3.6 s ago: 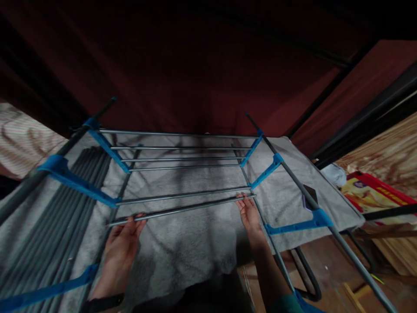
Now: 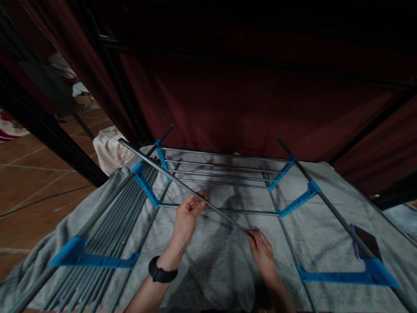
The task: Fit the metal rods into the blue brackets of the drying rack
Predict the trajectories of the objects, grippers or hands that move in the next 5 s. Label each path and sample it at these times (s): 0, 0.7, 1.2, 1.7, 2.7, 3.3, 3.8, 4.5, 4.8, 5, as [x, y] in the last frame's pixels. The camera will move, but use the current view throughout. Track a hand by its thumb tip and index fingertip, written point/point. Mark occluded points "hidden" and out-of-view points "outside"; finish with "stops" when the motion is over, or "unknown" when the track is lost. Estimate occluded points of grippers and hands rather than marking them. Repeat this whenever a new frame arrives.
grey metal rod: [193, 192] [191, 189] [192, 190] [193, 190] [192, 191] [193, 190] [194, 191] [191, 186] [189, 181] [192, 173]
left hand: [208, 201]/[205, 196] [213, 204]/[208, 197] [212, 204]/[207, 198] [212, 204]/[208, 199] [210, 201]/[207, 198] [212, 201]/[207, 198] [214, 204]/[208, 199] [226, 215]/[221, 211] [227, 218]/[224, 213] [228, 219]/[226, 214]
right hand: [249, 238]/[246, 235] [249, 239]/[245, 232] [249, 241]/[244, 234] [248, 241]/[244, 235] [249, 241]/[243, 235] [248, 241]/[243, 236] [247, 241]/[242, 235] [247, 241]/[242, 236] [245, 241]/[240, 236] [238, 241]/[232, 238]

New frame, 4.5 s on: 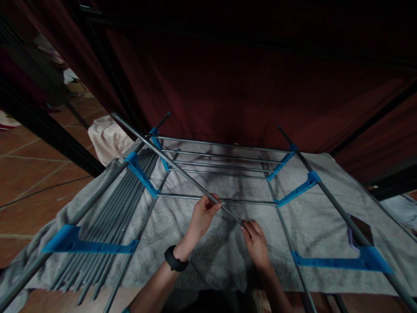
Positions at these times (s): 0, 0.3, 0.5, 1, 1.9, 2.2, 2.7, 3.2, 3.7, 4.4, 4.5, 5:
grey metal rod: [188, 177] [185, 171] [189, 163] [213, 140] [246, 175] [236, 189] [214, 201] [212, 209] [212, 216] stops
left hand: [222, 205]/[218, 200] [224, 207]/[221, 202] [225, 208]/[223, 203] [222, 221]/[222, 218] [187, 230]/[195, 218] [168, 228]/[176, 217] [159, 223]/[166, 216] [164, 221]/[165, 218] [166, 224]/[169, 222] [172, 226]/[176, 223] [172, 226]/[177, 223] [177, 223]/[184, 217]
right hand: [244, 228]/[239, 224] [241, 228]/[237, 224] [235, 229]/[229, 226] [218, 232]/[213, 222] [222, 202]/[221, 192] [236, 190]/[236, 183] [265, 184]/[266, 180] [274, 190]/[275, 193] [279, 202]/[280, 205] [275, 207]/[277, 212] [273, 208]/[275, 214] [269, 215]/[273, 215]

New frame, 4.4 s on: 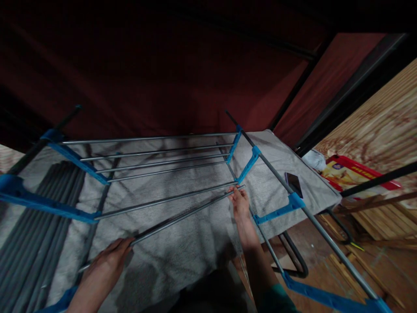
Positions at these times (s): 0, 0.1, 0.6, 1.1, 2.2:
grey metal rod: [179, 218] [177, 220] [180, 216] [186, 214] [190, 214]
left hand: [128, 249]/[135, 242] [128, 248]/[136, 241] [134, 242]/[144, 231] [145, 237]/[155, 225] [150, 235]/[158, 224]
right hand: [234, 187]/[237, 191] [232, 189]/[236, 193] [231, 195]/[234, 194] stops

